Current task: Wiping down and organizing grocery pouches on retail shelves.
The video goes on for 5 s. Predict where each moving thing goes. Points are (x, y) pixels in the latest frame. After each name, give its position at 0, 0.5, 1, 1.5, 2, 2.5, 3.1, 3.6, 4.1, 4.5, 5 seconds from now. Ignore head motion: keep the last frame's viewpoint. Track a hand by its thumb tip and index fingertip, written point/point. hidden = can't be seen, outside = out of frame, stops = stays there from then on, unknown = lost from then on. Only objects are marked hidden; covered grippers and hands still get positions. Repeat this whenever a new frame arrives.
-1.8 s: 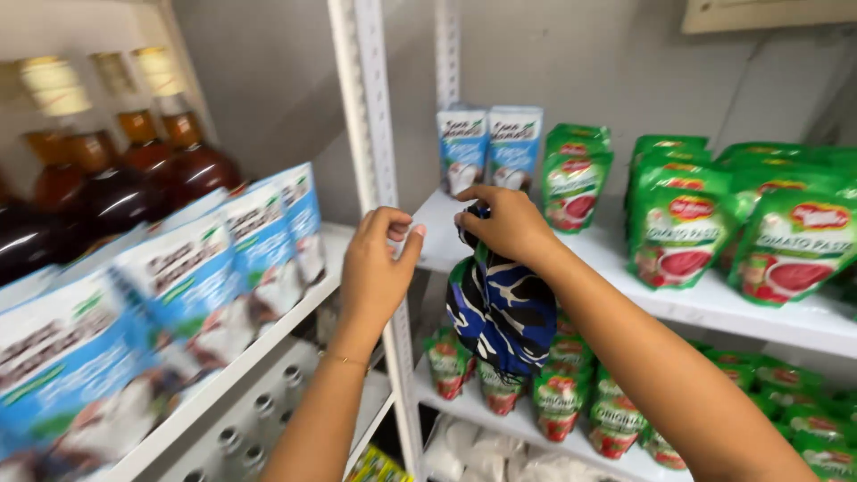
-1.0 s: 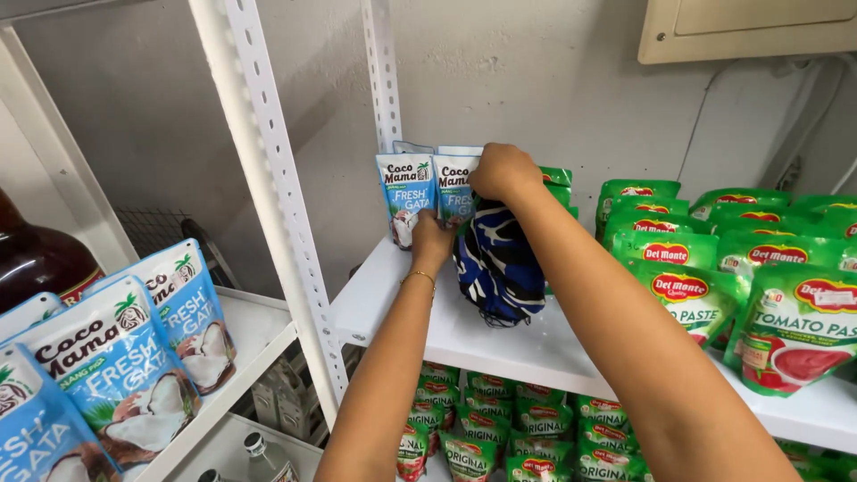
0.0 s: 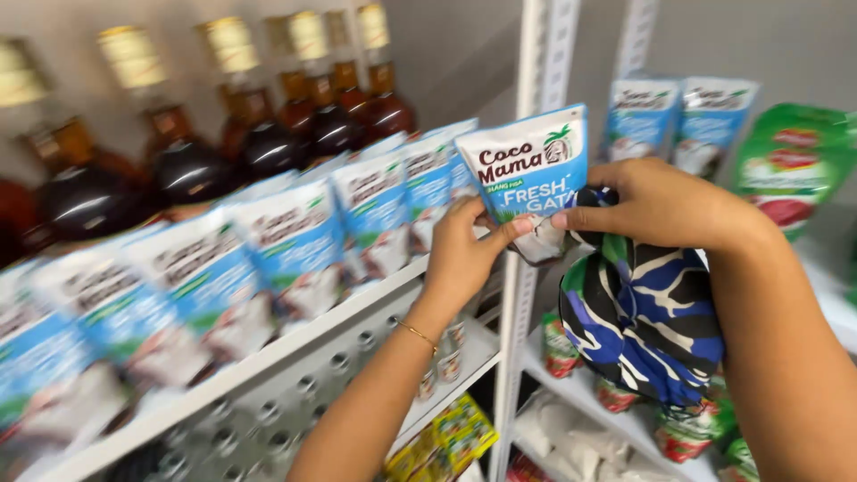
blue camouflage cloth: (640, 311) (333, 414) outside outside (249, 472) (512, 324) (675, 267) (650, 236) (671, 244) (683, 261) (432, 358)
blue Coco Mama pouch: (529, 181) (155, 298) outside outside outside stops
blue Coco Mama pouch: (640, 122) (640, 122) (640, 122) (640, 122) (640, 122) (640, 122) (677, 111) (658, 115) (679, 112) (666, 84) (324, 150)
left hand: (526, 229)/(505, 217) (198, 336)/(160, 328) (17, 426)/outside outside (22, 383)/outside (423, 214)/(409, 210) (644, 167)/(635, 154) (639, 148)/(612, 134) (650, 143)/(638, 122) (622, 140)/(604, 100) (302, 232)/(261, 176)
right hand: (572, 224)/(573, 210) (230, 343)/(262, 309) (51, 412)/(85, 385) (39, 427)/(86, 382) (160, 377)/(186, 346) (478, 216)/(483, 201) (662, 166)/(683, 153) (663, 149)/(688, 136) (688, 144)/(706, 137) (679, 131)/(698, 112) (359, 208)/(370, 180)

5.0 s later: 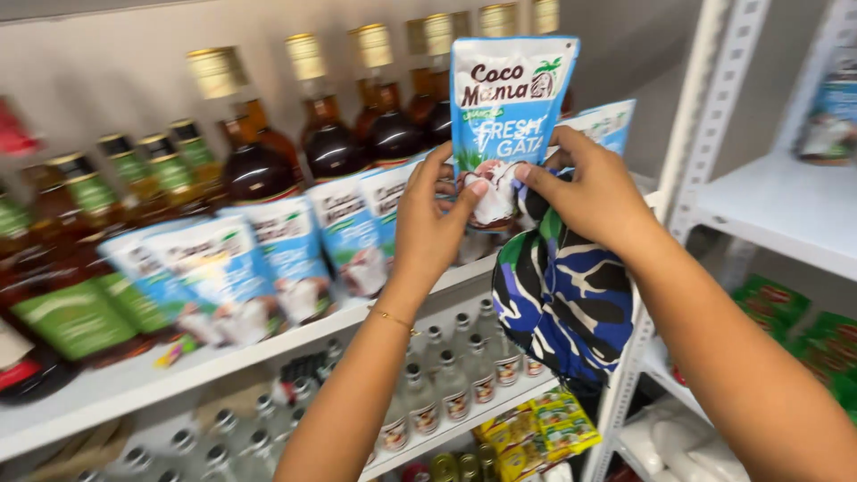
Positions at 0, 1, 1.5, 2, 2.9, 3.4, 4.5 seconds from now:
blue camouflage cloth: (565, 297) (236, 426) (223, 430) (272, 442) (688, 272) (840, 270) (824, 237)
blue Coco Mama pouch: (506, 127) (108, 311) (90, 318) (33, 323) stops
blue Coco Mama pouch: (833, 107) (833, 107) (833, 107) (833, 107) (833, 107) (833, 107) outside
left hand: (481, 187)/(457, 144) (119, 358)/(81, 332) (117, 360)/(83, 342) (85, 336)/(2, 339) (671, 150)/(666, 122) (843, 154)/(830, 139) outside/(820, 109)
right hand: (525, 173)/(533, 153) (159, 336)/(173, 309) (147, 335)/(163, 302) (177, 369)/(169, 324) (674, 166)/(672, 127) outside (851, 140)/outside

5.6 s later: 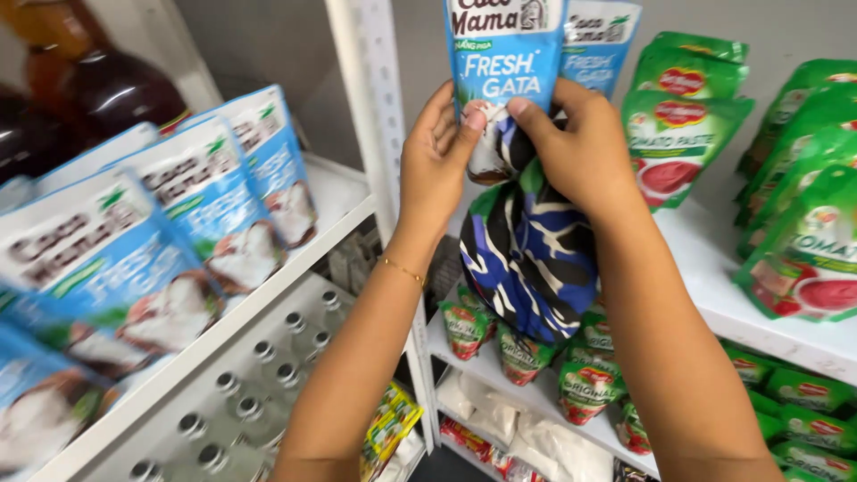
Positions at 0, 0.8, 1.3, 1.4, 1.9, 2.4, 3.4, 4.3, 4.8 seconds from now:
blue camouflage cloth: (529, 257) outside outside hidden hidden hidden outside (559, 256) (562, 254)
blue Coco Mama pouch: (503, 74) outside hidden hidden hidden hidden hidden hidden hidden
left hand: (482, 122)/(461, 84) outside unknown
right hand: (523, 109)/(522, 108) outside unknown

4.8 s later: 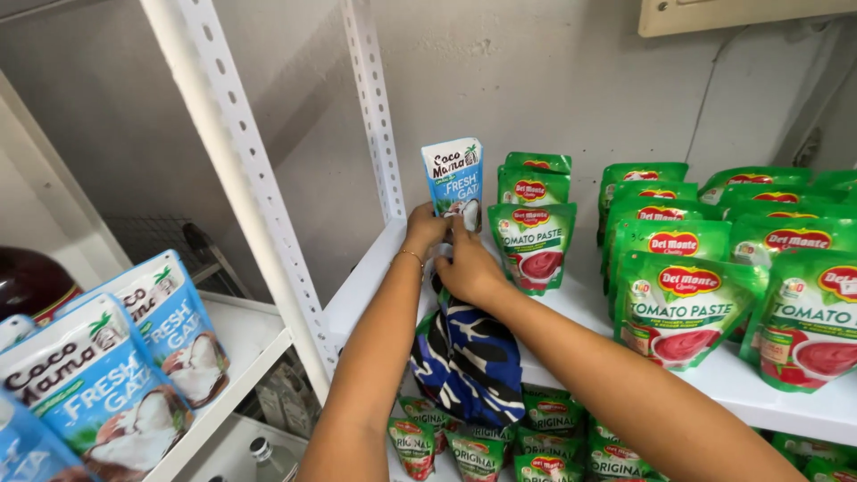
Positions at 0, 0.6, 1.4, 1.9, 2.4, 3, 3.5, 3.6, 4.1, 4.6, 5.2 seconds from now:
blue camouflage cloth: (467, 359) (434, 357) outside outside outside outside outside outside outside outside outside
blue Coco Mama pouch: (455, 183) (403, 224) outside outside outside outside outside outside outside outside outside
left hand: (459, 221)/(452, 213) (402, 275)/(400, 266) outside outside outside outside outside outside outside outside outside
right hand: (440, 258)/(460, 218) (414, 251)/(435, 223) outside outside outside outside outside outside outside outside outside

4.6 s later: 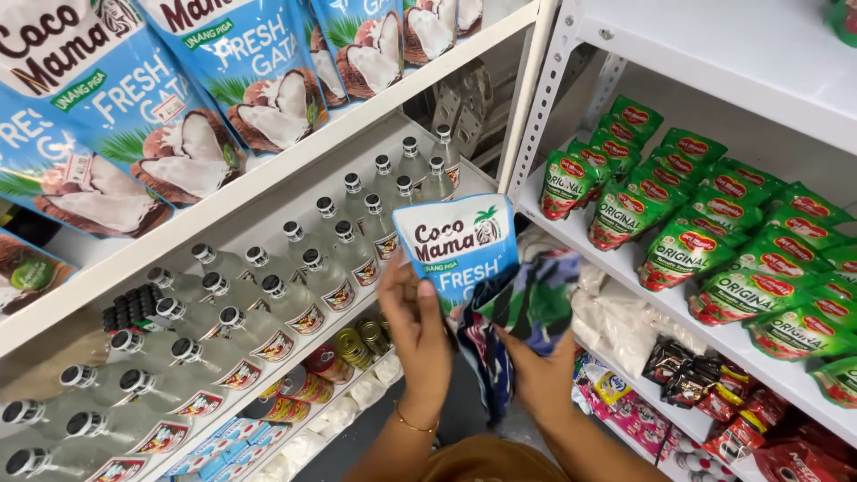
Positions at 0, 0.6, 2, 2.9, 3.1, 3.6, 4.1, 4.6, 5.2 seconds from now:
blue camouflage cloth: (522, 315) (448, 342) (415, 346) (430, 319) (407, 387) (402, 388) (398, 385) (397, 363) (420, 329)
blue Coco Mama pouch: (462, 268) (435, 266) (437, 258) (450, 393) (418, 266) (407, 268) (406, 270) (423, 262) (448, 411)
left hand: (429, 287)/(404, 252) (374, 278)/(415, 214) (310, 380)/(358, 315) (314, 371)/(360, 320) (313, 369)/(358, 318) (309, 371)/(356, 322) (311, 372)/(358, 328) (317, 371)/(366, 333) (351, 314)/(407, 281)
right hand: (499, 334)/(526, 297) (486, 370)/(449, 307) (430, 373)/(401, 323) (446, 340)/(422, 286) (425, 397)/(387, 364) (418, 397)/(384, 365) (414, 400)/(378, 362) (411, 389)/(385, 341) (434, 357)/(413, 297)

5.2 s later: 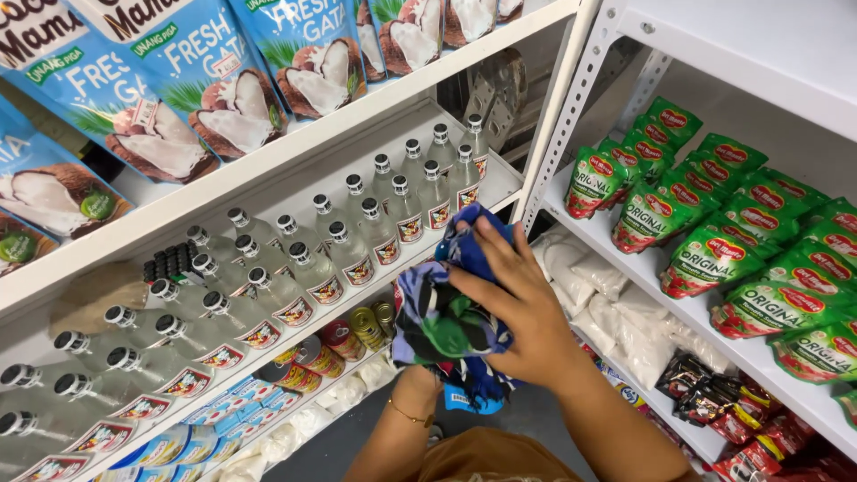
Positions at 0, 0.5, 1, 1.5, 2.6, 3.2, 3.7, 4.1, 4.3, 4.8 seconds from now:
blue camouflage cloth: (453, 311) (529, 267) (485, 283) (523, 264) (517, 262) (480, 282) (490, 271) (510, 270) (467, 322) (469, 309)
blue Coco Mama pouch: (469, 398) (478, 346) (465, 322) (486, 349) (487, 337) (482, 344) (475, 343) (468, 343) (437, 299) (442, 286)
left hand: (382, 292)/(440, 267) (436, 321)/(475, 291) (421, 297)/(465, 275) (446, 318)/(490, 303) (457, 330)/(491, 284) (438, 312)/(478, 285) (443, 319)/(479, 292) (423, 322)/(466, 295) (393, 310)/(435, 268) (399, 321)/(446, 264)
right hand: (464, 340)/(449, 278) (522, 278)/(526, 241) (443, 354)/(466, 269) (485, 297)/(505, 274) (487, 279)/(508, 258) (455, 310)/(464, 284) (458, 295)/(469, 269) (470, 298)/(486, 274) (447, 357)/(450, 326) (435, 358)/(449, 298)

